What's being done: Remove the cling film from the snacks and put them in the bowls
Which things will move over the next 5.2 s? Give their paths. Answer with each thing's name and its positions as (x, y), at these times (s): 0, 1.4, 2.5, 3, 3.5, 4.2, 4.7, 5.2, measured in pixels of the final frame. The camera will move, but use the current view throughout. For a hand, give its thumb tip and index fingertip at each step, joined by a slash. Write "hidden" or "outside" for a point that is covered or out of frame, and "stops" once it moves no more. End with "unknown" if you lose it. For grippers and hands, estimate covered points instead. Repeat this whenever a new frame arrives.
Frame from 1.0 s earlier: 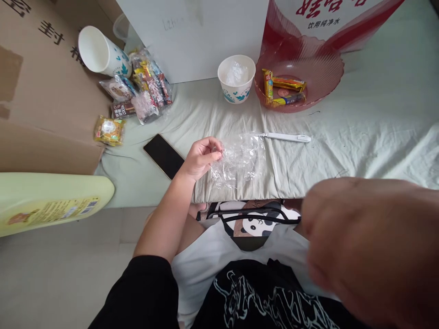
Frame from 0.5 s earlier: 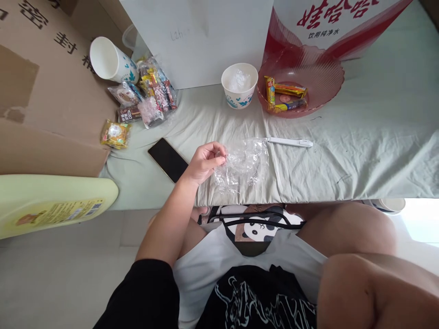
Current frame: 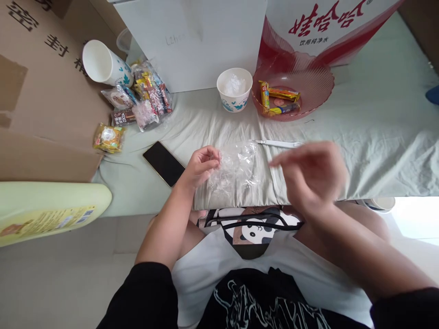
clear cling film: (234, 170) (248, 161) (238, 154) (240, 77) hidden hidden hidden hidden
clear cling film: (145, 114) (145, 114) (145, 114) (145, 114) (145, 114) (145, 114) (155, 121) (241, 141)
red and dark snack packets: (145, 114) (145, 114) (145, 114) (145, 114) (145, 114) (145, 114) (156, 123) (241, 144)
left hand: (223, 162)/(214, 159) (229, 155)/(228, 156) (234, 155)/(235, 156) (229, 80)/(234, 75) (237, 74)/(243, 77) (156, 139)/(146, 152) (137, 127)/(136, 151) (224, 147)/(228, 144)
right hand: (275, 172)/(274, 163) (265, 151)/(262, 151) (252, 163)/(248, 161) (256, 150)/(250, 145) (260, 147)/(251, 146) (189, 137)/(180, 130) (164, 127)/(160, 125) (248, 166)/(243, 157)

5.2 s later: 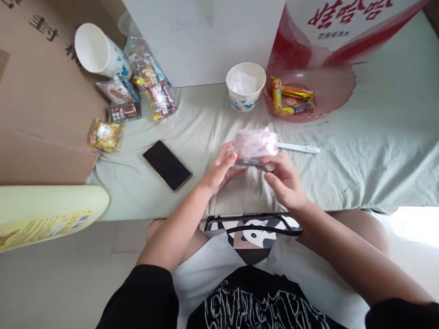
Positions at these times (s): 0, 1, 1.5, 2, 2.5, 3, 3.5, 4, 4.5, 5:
clear cling film: (255, 146) (245, 146) (244, 152) (230, 155) (230, 157) (228, 156) (244, 154) (249, 181) (244, 189) (239, 183)
red and dark snack packets: (255, 149) (243, 148) (243, 154) (247, 163) (247, 164) (247, 162) (249, 153) (248, 160) (246, 163) (254, 157)
white utility knife: (296, 147) (263, 150) (296, 144) stops
left hand: (237, 152)/(238, 148) (241, 155)/(234, 140) (248, 162)/(237, 146) (223, 146)/(213, 140) (226, 142)/(217, 147) (205, 142)/(201, 140) (225, 153)/(228, 154) (235, 195)/(238, 194) (232, 159)/(232, 163) (220, 146)/(216, 154)
right hand: (262, 174)/(256, 163) (265, 156)/(259, 153) (274, 152)/(268, 147) (262, 163)/(255, 163) (257, 167)/(251, 165) (271, 159)/(268, 161) (277, 157)/(271, 152) (276, 182)/(272, 180) (254, 176)/(246, 158) (257, 169)/(249, 149)

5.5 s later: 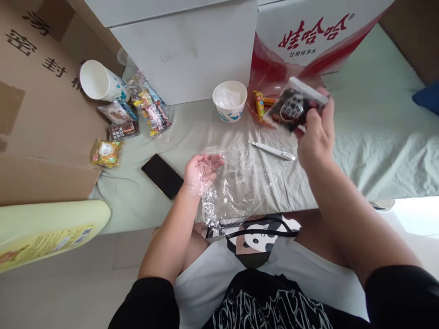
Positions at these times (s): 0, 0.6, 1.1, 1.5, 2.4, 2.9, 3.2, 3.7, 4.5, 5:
clear cling film: (233, 185) (233, 194) (235, 174) (236, 166) (234, 166) (247, 209) (224, 178) (241, 164) (239, 177) (235, 177)
red and dark snack packets: (299, 104) (277, 105) stops
left hand: (207, 157)/(205, 162) (211, 153)/(213, 162) (203, 147)/(204, 152) (210, 157)/(199, 141) (199, 156)/(196, 160) (222, 163)/(215, 169) (201, 139)/(225, 151) (229, 163)/(231, 161) (220, 173)/(233, 168) (225, 169)/(217, 155)
right hand: (303, 119)/(309, 90) (253, 165)/(255, 172) (262, 158)/(266, 142) (272, 150)/(284, 125) (279, 157)/(283, 159) (274, 152)/(255, 159) (237, 191)/(247, 193) (252, 162)/(248, 158) (250, 178)/(244, 174) (246, 172)/(250, 163)

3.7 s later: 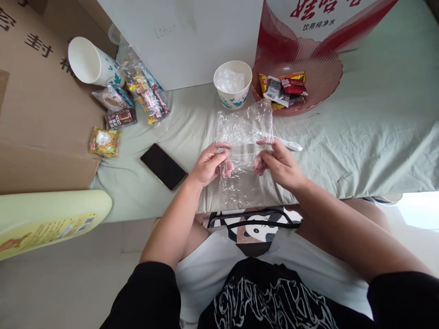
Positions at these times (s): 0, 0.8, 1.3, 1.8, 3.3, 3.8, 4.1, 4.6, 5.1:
clear cling film: (244, 154) (241, 168) (237, 168) (243, 164) (227, 75) hidden hidden hidden hidden
yellow and brown snack packets: (150, 97) (150, 97) (150, 97) (150, 97) (150, 97) (150, 97) (148, 97) (164, 115) (238, 154)
clear cling film: (150, 93) (150, 93) (150, 93) (150, 93) (150, 93) (150, 93) (148, 94) (160, 108) (235, 142)
left hand: (230, 153)/(233, 150) (221, 163)/(235, 158) (226, 158)/(218, 144) (235, 155)/(236, 153) (227, 88)/(222, 83) (226, 69)/(225, 68) (162, 110)/(142, 107) (177, 114)/(166, 110) (246, 155)/(242, 144)
right hand: (256, 152)/(252, 147) (253, 169)/(247, 165) (249, 162)/(254, 153) (253, 159)/(253, 153) (263, 158)/(256, 157) (266, 151)/(258, 152) (257, 157)/(252, 158) (257, 157)/(254, 159) (244, 173)/(243, 173)

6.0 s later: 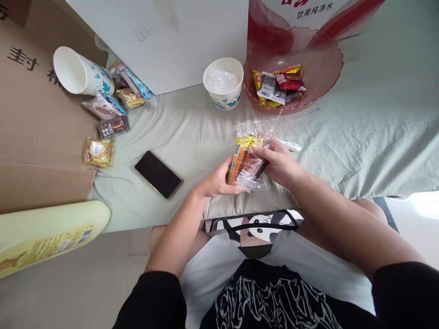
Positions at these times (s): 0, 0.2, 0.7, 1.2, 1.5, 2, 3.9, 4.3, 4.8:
white utility knife: (284, 143) (284, 143) (284, 143) (269, 139) (256, 152) (256, 150) (285, 130) stops
yellow and brown snack packets: (248, 161) (245, 164) (241, 164) (212, 142) (211, 142) (197, 140) (229, 158) (237, 151) (250, 148)
clear cling film: (252, 154) (249, 167) (242, 164) (218, 145) (216, 143) (199, 137) (212, 164) (205, 153) (221, 159)
left hand: (247, 192)/(248, 156) (250, 182)/(237, 141) (242, 172)/(242, 147) (220, 157)/(218, 144) (222, 156)/(218, 145) (214, 158)/(194, 134) (207, 165)/(208, 178) (214, 166)/(212, 174) (205, 153)/(205, 173)
right hand: (250, 148)/(252, 136) (246, 157)/(246, 153) (243, 178)/(231, 162) (268, 144)/(269, 136) (255, 145)/(251, 155) (258, 154)/(256, 157) (231, 177)/(239, 149) (236, 171)/(248, 142) (253, 150)/(247, 142)

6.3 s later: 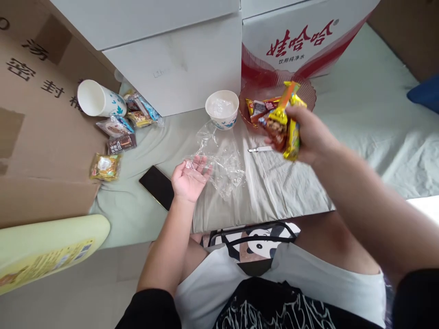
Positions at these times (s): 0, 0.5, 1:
yellow and brown snack packets: (283, 122) (267, 107) (267, 107)
clear cling film: (216, 163) (213, 175) (224, 178)
left hand: (187, 159)/(188, 169) (190, 162)/(193, 176) (200, 172)/(205, 189)
right hand: (275, 110)/(264, 122) (270, 127)/(268, 122) (237, 191)/(231, 178)

